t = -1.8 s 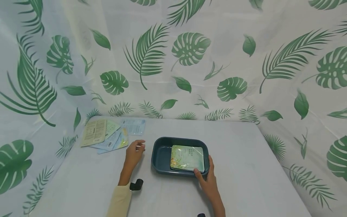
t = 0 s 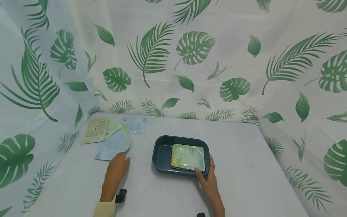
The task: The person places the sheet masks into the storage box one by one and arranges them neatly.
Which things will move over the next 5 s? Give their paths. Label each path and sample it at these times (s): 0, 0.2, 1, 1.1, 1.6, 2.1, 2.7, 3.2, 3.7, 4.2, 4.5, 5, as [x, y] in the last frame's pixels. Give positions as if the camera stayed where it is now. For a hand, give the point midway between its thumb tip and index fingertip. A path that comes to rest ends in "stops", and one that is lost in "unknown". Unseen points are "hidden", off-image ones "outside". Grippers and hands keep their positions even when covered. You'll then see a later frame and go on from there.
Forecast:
pale blue sheet mask packet: [113, 148] [122, 154] [125, 157] [125, 157] [121, 154] [149, 147] [182, 153] [185, 155] [187, 156] stops
left hand: [134, 157] [139, 159] [125, 155] [124, 155] [120, 151] [150, 145] [181, 152] [182, 158] stops

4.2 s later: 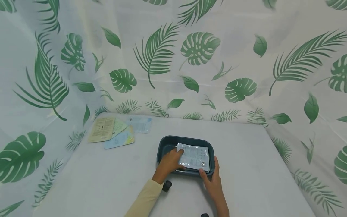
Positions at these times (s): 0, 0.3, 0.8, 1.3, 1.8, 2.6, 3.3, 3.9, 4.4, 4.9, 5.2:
beige sheet mask packet: [102, 130] [102, 130] [102, 130] [102, 130] [102, 130] [102, 130] [103, 133] [117, 148] [120, 150] [122, 157] [121, 160]
left hand: [190, 160] [190, 160] [189, 159] [187, 162] [179, 146] [121, 144] [124, 149] [140, 152] [124, 145] [120, 149] [117, 153]

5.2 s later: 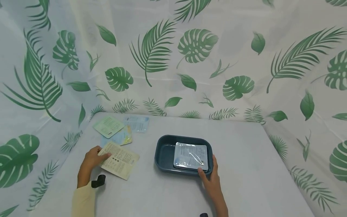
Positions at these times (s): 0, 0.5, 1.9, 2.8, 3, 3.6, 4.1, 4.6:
beige sheet mask packet: [118, 160] [138, 151] [185, 155] [190, 156] stops
left hand: [114, 153] [133, 144] [182, 153] [186, 155] [187, 156] [188, 157] [188, 155] [154, 139]

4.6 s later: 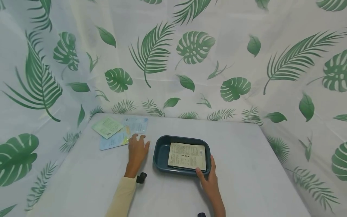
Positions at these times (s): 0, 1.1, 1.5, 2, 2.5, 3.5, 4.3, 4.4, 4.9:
blue and yellow sheet mask packet: [115, 139] [116, 138] [119, 143] [121, 147] [123, 149] [172, 151] [187, 156] stops
left hand: [153, 139] [111, 144] [116, 150] [118, 150] [121, 148] [170, 148] [183, 156] [183, 157] [186, 158]

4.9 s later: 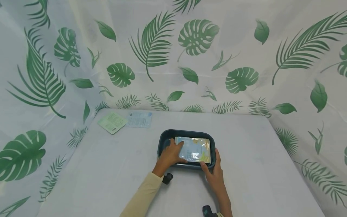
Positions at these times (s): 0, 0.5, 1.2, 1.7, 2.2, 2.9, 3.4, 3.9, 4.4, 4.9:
pale blue sheet mask packet: [139, 119] [139, 119] [139, 119] [139, 119] [138, 118] [138, 127] [136, 136] [137, 137] [137, 137] [134, 140]
left hand: [191, 152] [193, 151] [185, 139] [154, 133] [154, 131] [154, 139] [139, 138] [137, 134] [136, 137] [132, 137]

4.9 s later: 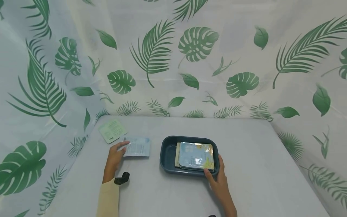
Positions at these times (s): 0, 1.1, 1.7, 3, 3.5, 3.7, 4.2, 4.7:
pale blue sheet mask packet: [135, 147] [190, 153] [191, 155] [197, 155] stops
left hand: [133, 145] [188, 151] [191, 157] [195, 158] [193, 158] [193, 158] [180, 143] [130, 142]

